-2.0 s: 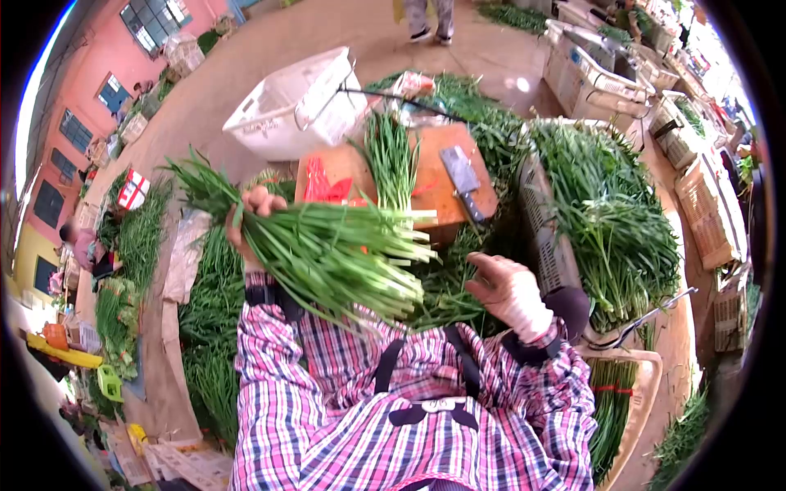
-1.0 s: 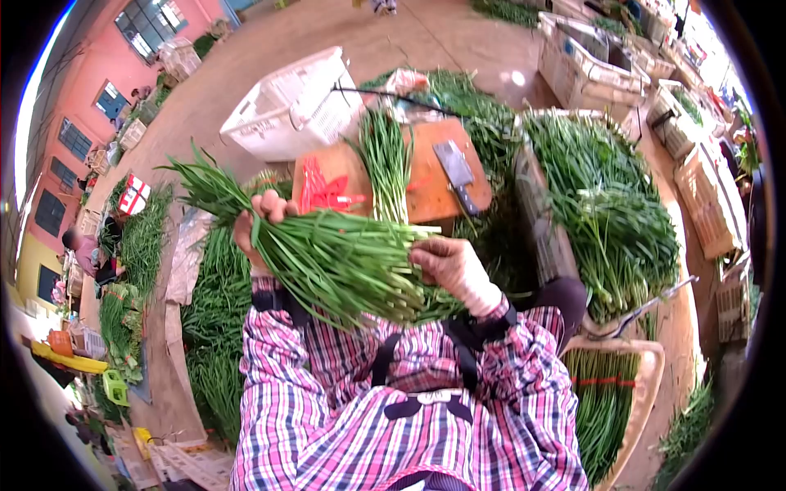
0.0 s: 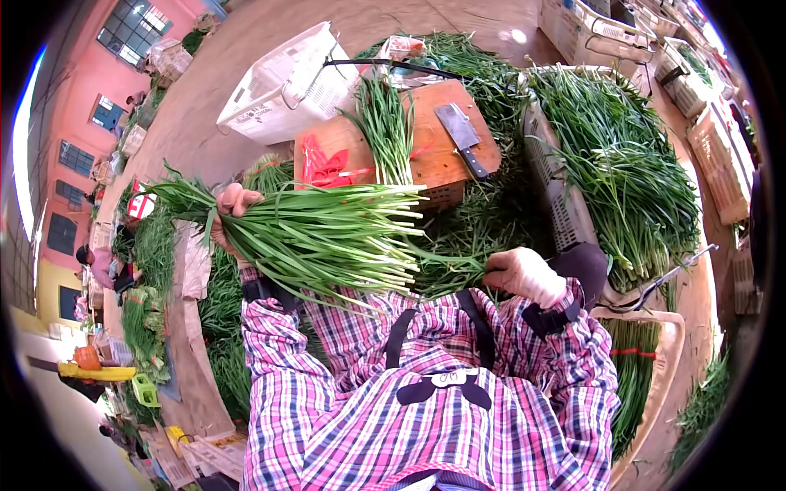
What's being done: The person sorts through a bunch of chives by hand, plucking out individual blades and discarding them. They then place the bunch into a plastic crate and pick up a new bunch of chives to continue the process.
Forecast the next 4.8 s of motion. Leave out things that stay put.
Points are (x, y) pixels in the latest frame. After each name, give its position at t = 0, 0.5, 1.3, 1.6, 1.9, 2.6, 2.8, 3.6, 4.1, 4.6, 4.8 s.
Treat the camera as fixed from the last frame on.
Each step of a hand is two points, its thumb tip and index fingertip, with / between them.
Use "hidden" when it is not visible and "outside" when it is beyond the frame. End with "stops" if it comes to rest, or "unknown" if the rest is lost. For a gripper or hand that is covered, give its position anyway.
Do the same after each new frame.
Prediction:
large bunch of green chives: (313, 233) (319, 242) (311, 240) (302, 238) (314, 245) (301, 248) (304, 258) (316, 221) (313, 230) (316, 233) (321, 234)
left hand: (217, 219)/(223, 218) (201, 221)/(220, 220) (204, 215)/(214, 211) (200, 221)/(209, 221) (200, 226)/(209, 218) (187, 227)/(198, 222) (186, 225)/(202, 219) (213, 209)/(229, 196) (204, 210)/(224, 194) (209, 208)/(227, 193) (215, 198)/(239, 187)
right hand: (486, 281)/(487, 271) (433, 225)/(421, 226) (481, 282)/(471, 302) (505, 281)/(503, 253) (431, 239)/(422, 222) (466, 284)/(457, 261) (450, 264)/(448, 195) (491, 298)/(487, 288) (428, 266)/(425, 274) (434, 264)/(426, 235) (406, 247)/(400, 239)

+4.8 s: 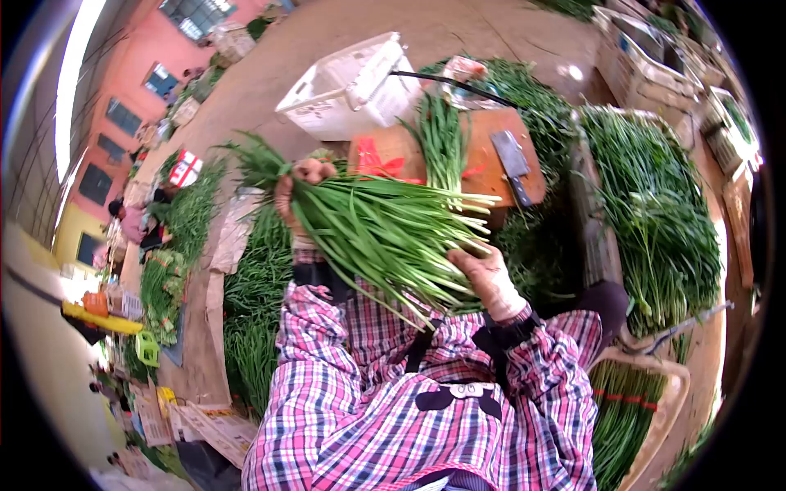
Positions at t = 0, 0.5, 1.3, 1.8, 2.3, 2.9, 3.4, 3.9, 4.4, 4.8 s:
large bunch of green chives: (375, 230) (364, 207) (372, 203) (376, 202) (373, 198) (382, 200) (383, 201) (393, 209) stops
left hand: (281, 177)/(306, 172) (277, 160)/(296, 162) (276, 161)/(299, 157) (284, 168)/(303, 163) (286, 163)/(304, 157) (294, 160)/(311, 159) (301, 160)/(318, 159) (305, 167)/(321, 165) (300, 168)/(319, 166) (313, 163)/(333, 166)
right hand: (451, 256)/(446, 249) (510, 288)/(510, 289) (484, 253)/(477, 238) (467, 261)/(463, 242) (488, 255)/(482, 254) (458, 296)/(474, 299) (455, 252)/(470, 247) (470, 295)/(467, 298) (487, 260)/(492, 241) (446, 261)/(455, 256)

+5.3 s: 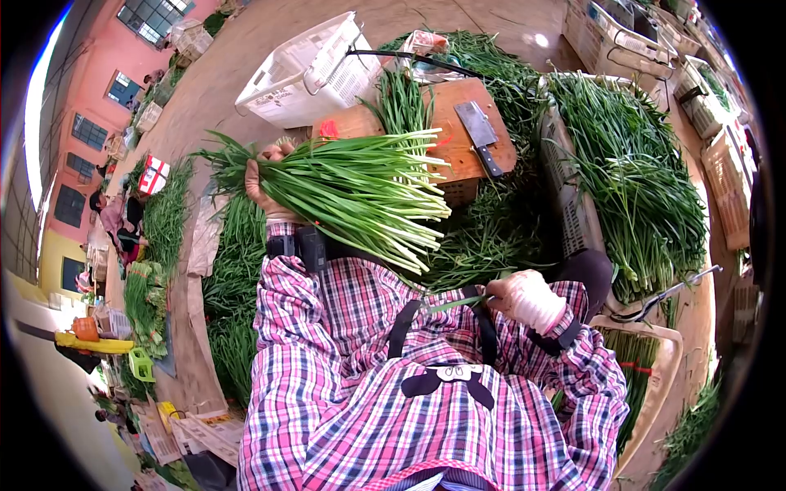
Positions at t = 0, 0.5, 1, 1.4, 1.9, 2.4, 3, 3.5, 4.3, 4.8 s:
large bunch of green chives: (344, 188) (356, 191) (362, 191) (351, 154) (485, 119) (482, 154) (390, 178) (363, 190) (343, 192) (342, 197)
left hand: (248, 163)/(268, 156) (253, 147)/(274, 145) (265, 140)/(292, 143) (329, 107)/(337, 108) (522, 125)/(508, 94) (486, 170)/(489, 131) (359, 98)/(377, 100) (283, 121)/(294, 113) (258, 144)/(268, 135) (268, 147)/(276, 136)
right hand: (492, 304)/(493, 290) (451, 231)/(450, 222) (447, 266)/(452, 258) (467, 243)/(476, 174) (444, 161)/(469, 122) (486, 180)/(464, 145) (463, 181)/(463, 161) (484, 248)/(471, 250) (487, 268)/(490, 251) (405, 236)/(401, 241)

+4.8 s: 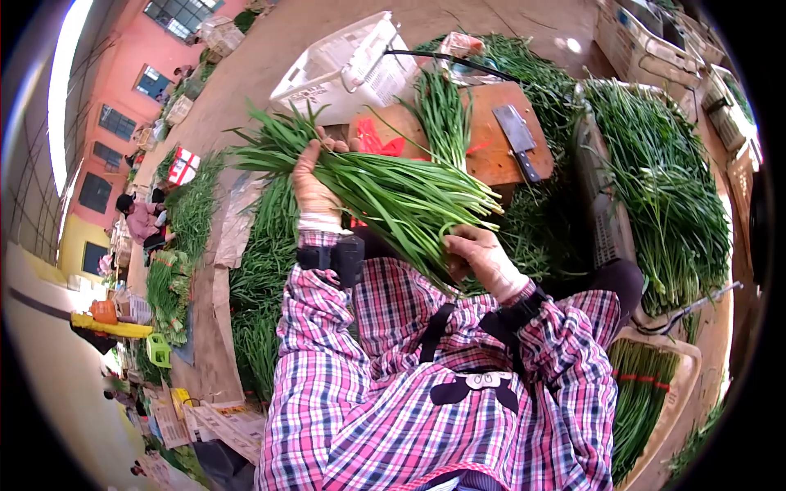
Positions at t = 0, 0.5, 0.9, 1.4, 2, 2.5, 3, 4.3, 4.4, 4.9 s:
large bunch of green chives: (387, 196) (385, 192) (389, 189) (399, 199) (399, 202) (403, 205) (404, 205) (397, 201) (395, 201) (402, 207)
left hand: (312, 142)/(320, 131) (304, 149)/(312, 137) (302, 149)/(308, 136) (314, 154)/(321, 135) (312, 168)/(314, 146) (320, 167)/(323, 148) (320, 167)/(324, 146) (301, 156)/(311, 141) stops
right hand: (448, 239)/(444, 244) (505, 296)/(501, 293) (530, 279)/(528, 257) (446, 224)/(442, 221) (472, 213)/(463, 215) (477, 219)/(465, 222) (481, 221)/(472, 227) (503, 234)/(488, 240) (502, 260)/(499, 273) (508, 235)/(509, 212)

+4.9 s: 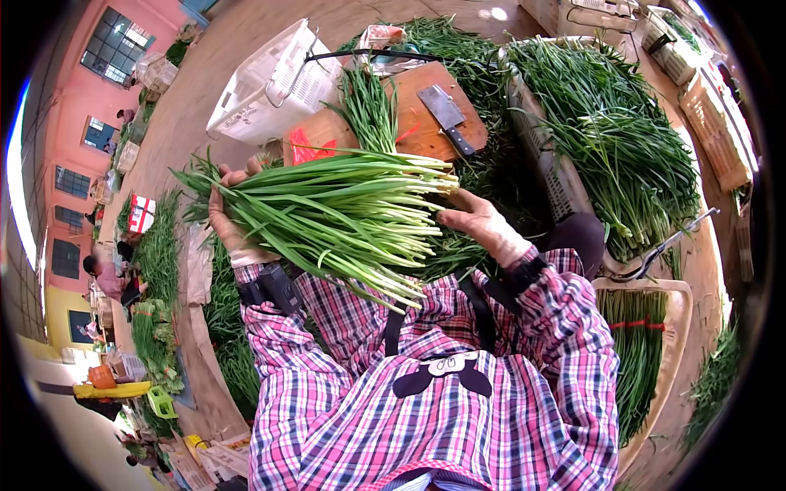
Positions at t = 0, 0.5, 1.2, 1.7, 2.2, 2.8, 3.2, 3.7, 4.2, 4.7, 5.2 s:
large bunch of green chives: (325, 211) (331, 224) (321, 213) (321, 215) (310, 220) (282, 208) (306, 202) (304, 206) (294, 201) (306, 192) (278, 197)
single chive blade: hidden hidden hidden hidden hidden hidden hidden (333, 215) (480, 209) (509, 209) hidden
left hand: (220, 183)/(228, 166) (221, 187)/(226, 168) (207, 197)/(211, 170) (203, 211)/(206, 183) (212, 193)/(221, 167) (233, 173)/(242, 155) (291, 177)/(294, 154) (273, 169)/(283, 157) (209, 153)/(223, 118) (214, 149)/(219, 133) (191, 172)/(194, 158)
right hand: (440, 215)/(440, 191) (422, 205)/(412, 186) (442, 227)/(428, 224) (430, 209)/(399, 209) (417, 250)/(410, 235) (451, 232)/(443, 211) (314, 173)/(318, 163) (373, 169)/(373, 192) (533, 195)/(530, 198) (611, 207)/(604, 208) (581, 240)/(577, 224)

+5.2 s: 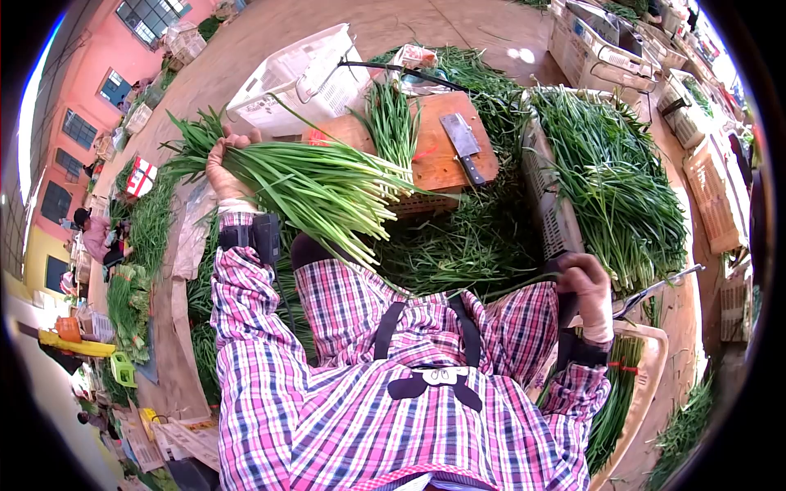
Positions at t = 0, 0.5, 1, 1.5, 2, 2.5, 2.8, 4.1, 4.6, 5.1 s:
large bunch of green chives: (301, 184) (303, 187) (267, 166) (430, 171) (475, 185) (406, 143) (366, 126) (380, 131) (388, 136) (386, 136)
left hand: (223, 139)/(227, 127) (212, 135)/(219, 117) (205, 97)/(222, 82) (455, 78)/(456, 84) (424, 94)/(418, 102) (396, 173)/(385, 158) (374, 143)/(364, 143) (388, 159)/(373, 157) (384, 154)/(368, 161) (371, 150)/(351, 153)
right hand: (573, 272)/(571, 257) (445, 234)/(447, 218) (470, 252)/(470, 182) (463, 165)/(426, 158) (501, 173)/(469, 165) (419, 116)/(405, 124) (361, 99)/(368, 106) (386, 149)/(392, 141) (409, 186)/(406, 184) (433, 199)/(426, 181)

